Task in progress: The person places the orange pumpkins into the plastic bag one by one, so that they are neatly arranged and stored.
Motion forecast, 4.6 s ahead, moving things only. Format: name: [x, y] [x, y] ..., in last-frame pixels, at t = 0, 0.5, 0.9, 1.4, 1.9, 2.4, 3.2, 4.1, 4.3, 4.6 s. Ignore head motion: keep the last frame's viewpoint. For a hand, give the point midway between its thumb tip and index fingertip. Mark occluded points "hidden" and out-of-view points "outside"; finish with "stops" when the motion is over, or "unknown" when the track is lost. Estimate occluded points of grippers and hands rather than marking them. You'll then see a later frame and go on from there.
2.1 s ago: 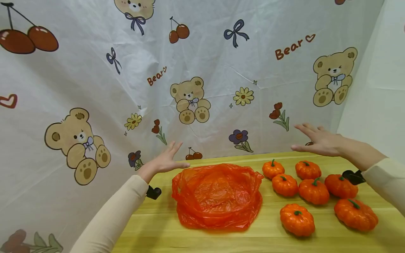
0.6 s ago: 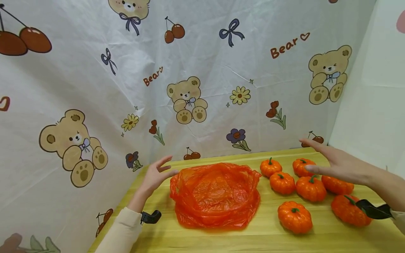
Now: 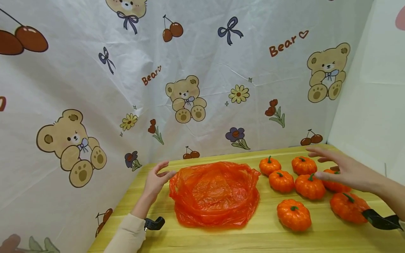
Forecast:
small orange pumpkin: [349, 208] [349, 208] [349, 208] [349, 208] [349, 208] [349, 207] [347, 205] [322, 182] [314, 178] [295, 171]
left hand: [174, 167] [175, 171] [176, 173] [178, 176] stops
right hand: [314, 162] [323, 173] [330, 179] [333, 187] [337, 196] [340, 200] [339, 199] [317, 177] [309, 173] [291, 167]

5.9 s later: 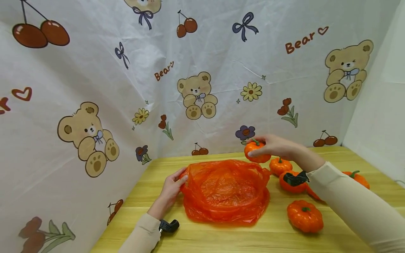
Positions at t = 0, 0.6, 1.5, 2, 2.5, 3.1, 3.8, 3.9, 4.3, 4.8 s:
small orange pumpkin: [258, 152] [237, 151] [209, 162] [198, 171] [196, 172] [196, 173] [198, 174] stops
right hand: [250, 151] [231, 151] [203, 163] [199, 170] [197, 171] [197, 172] [198, 170] [199, 170] [205, 168] [214, 167]

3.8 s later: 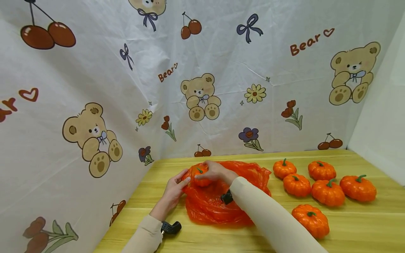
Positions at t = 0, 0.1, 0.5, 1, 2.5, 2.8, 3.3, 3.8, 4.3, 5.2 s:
small orange pumpkin: [311, 221] [311, 221] [311, 221] [311, 221] [311, 221] [311, 221] [311, 221] [313, 225] [312, 226] [305, 209]
right hand: [201, 172] [202, 172] [208, 169] [217, 169] [283, 187] [297, 193] [307, 207] [315, 220] [314, 220] [307, 206]

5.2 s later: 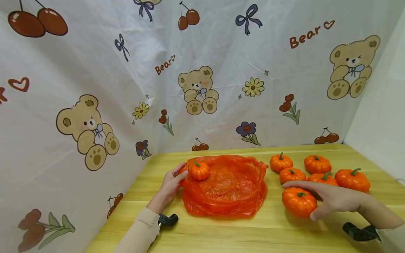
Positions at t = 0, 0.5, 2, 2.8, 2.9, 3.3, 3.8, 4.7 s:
small orange pumpkin: [299, 202] [281, 182] [243, 157] [223, 157] [221, 158] [215, 162] [216, 165] [219, 168]
right hand: [302, 200] [283, 178] [243, 158] [223, 159] [221, 160] [216, 164] [218, 165] [221, 168]

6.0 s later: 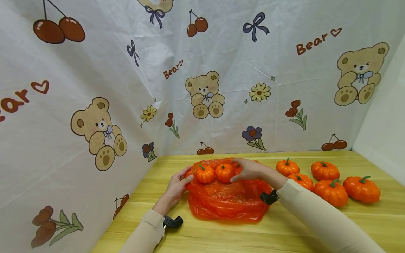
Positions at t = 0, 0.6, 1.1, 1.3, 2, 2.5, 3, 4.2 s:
right hand: [233, 173] [243, 171] [255, 174] [258, 175] [278, 176] [292, 176] [310, 172] [345, 164]

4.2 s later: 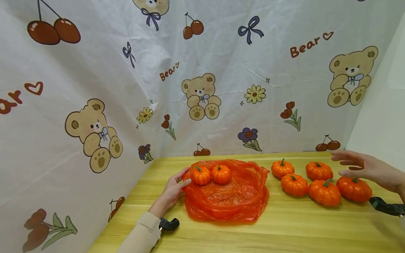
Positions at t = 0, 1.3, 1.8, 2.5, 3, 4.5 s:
small orange pumpkin: [354, 189] [354, 189] [353, 189] [354, 190] [356, 185] [333, 167]
right hand: [338, 164] [345, 180] [347, 184] [348, 186] [347, 180] [334, 164]

